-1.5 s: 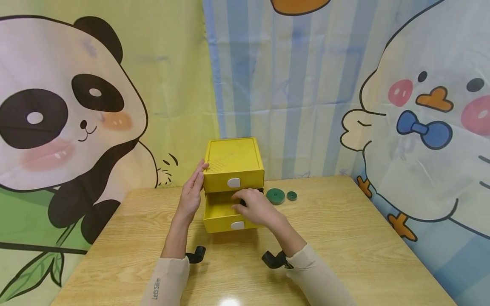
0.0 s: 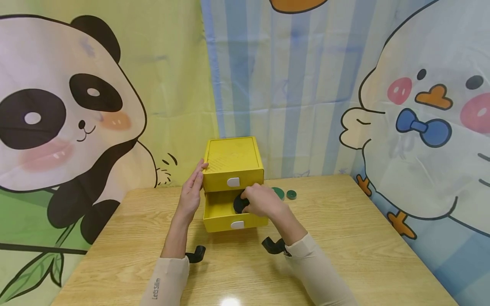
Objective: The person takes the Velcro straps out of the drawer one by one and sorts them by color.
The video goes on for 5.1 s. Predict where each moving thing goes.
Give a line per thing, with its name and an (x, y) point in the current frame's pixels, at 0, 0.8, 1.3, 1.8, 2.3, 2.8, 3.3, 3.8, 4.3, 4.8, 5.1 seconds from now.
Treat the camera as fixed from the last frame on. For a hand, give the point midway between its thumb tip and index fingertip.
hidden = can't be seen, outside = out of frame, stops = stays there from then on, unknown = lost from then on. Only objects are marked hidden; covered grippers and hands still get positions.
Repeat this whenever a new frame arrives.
larger black Velcro roll: (241, 204) (238, 203) (236, 202) (237, 198) (242, 198) (253, 191) (262, 186) (270, 183) (277, 186) (283, 191) (287, 193)
right hand: (240, 209) (237, 209) (234, 205) (237, 199) (239, 199) (250, 189) (258, 185) (265, 182) (272, 186) (279, 193) (283, 194)

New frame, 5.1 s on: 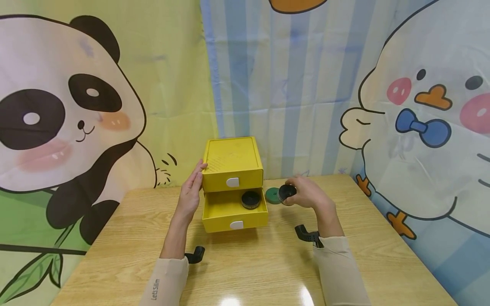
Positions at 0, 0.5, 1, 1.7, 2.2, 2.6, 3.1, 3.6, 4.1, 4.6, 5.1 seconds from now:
larger black Velcro roll: (287, 193) (294, 204) (296, 206) stops
right hand: (283, 194) (290, 204) (294, 206) (295, 205) (279, 187) (265, 181) (255, 189) (249, 201) (247, 204) (244, 207) (244, 209)

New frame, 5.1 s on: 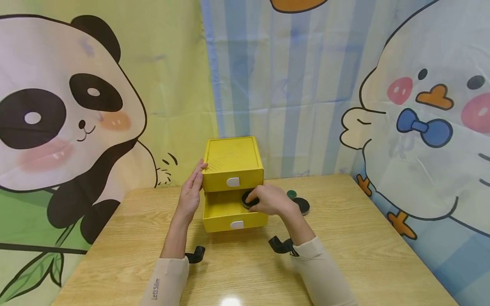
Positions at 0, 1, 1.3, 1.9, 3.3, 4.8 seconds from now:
smaller black Velcro roll: (250, 199) (251, 201) (250, 202) (249, 203) (258, 195) (278, 197)
right hand: (245, 209) (243, 209) (243, 206) (245, 209) (255, 196) (275, 199)

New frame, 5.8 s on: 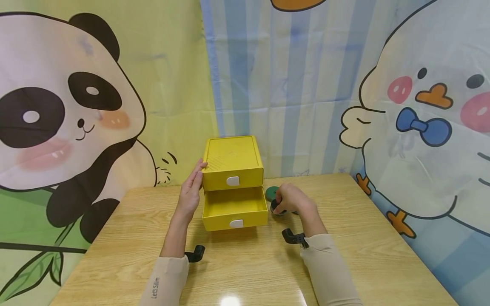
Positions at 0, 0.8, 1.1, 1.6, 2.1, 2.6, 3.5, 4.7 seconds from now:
right hand: (275, 212) (275, 212) (275, 212) (275, 211) (275, 210) (269, 197) (254, 193) (242, 206)

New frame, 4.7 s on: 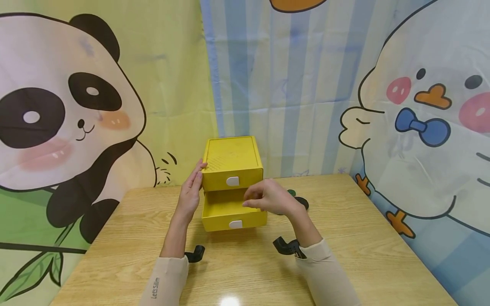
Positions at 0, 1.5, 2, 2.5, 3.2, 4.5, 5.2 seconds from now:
yellow middle drawer with white tab: (233, 218) (231, 215) (231, 208) (231, 204) (231, 201) (231, 198) (232, 197)
right hand: (242, 206) (237, 225) (235, 211) (234, 205) (235, 203) stops

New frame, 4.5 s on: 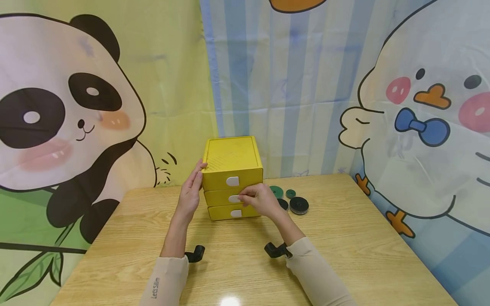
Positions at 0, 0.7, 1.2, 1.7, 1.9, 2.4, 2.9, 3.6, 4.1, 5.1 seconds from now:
yellow bottom drawer with white tab: (232, 212) (232, 212) (232, 212) (232, 212) (232, 212) (232, 212) (232, 213) (232, 218) (232, 224) (233, 228)
right hand: (236, 199) (236, 200) (236, 196) (233, 198) (233, 198) (233, 205) (234, 216) (236, 223) (238, 234) (236, 231)

